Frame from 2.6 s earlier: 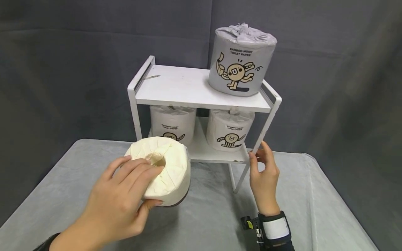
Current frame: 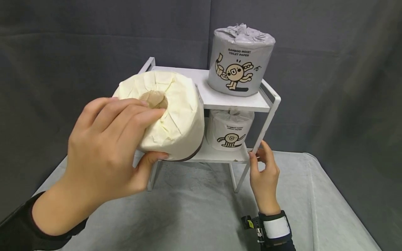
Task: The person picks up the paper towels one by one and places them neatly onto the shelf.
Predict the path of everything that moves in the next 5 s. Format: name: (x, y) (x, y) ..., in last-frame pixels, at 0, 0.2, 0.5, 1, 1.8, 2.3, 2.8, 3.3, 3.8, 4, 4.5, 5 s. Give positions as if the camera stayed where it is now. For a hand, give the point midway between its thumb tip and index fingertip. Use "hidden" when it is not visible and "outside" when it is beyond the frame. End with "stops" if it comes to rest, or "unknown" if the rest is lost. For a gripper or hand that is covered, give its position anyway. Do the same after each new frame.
cream wrapped toilet paper roll with brown band: hidden hidden (159, 106) (159, 90) (163, 71) (171, 69) (176, 69) (177, 65) stops

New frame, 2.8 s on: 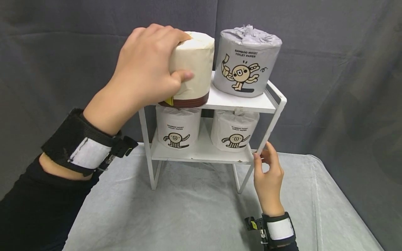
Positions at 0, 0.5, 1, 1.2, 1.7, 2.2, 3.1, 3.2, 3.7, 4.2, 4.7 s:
cream wrapped toilet paper roll with brown band: (183, 69) (184, 65) (184, 63) (185, 62) (185, 61) (183, 62) (183, 62) (183, 62) (185, 61) (185, 60) hidden
left hand: (189, 61) (192, 56) (193, 55) (192, 54) (192, 53) (194, 53) (176, 51) (177, 52) (182, 51) (186, 51) unknown

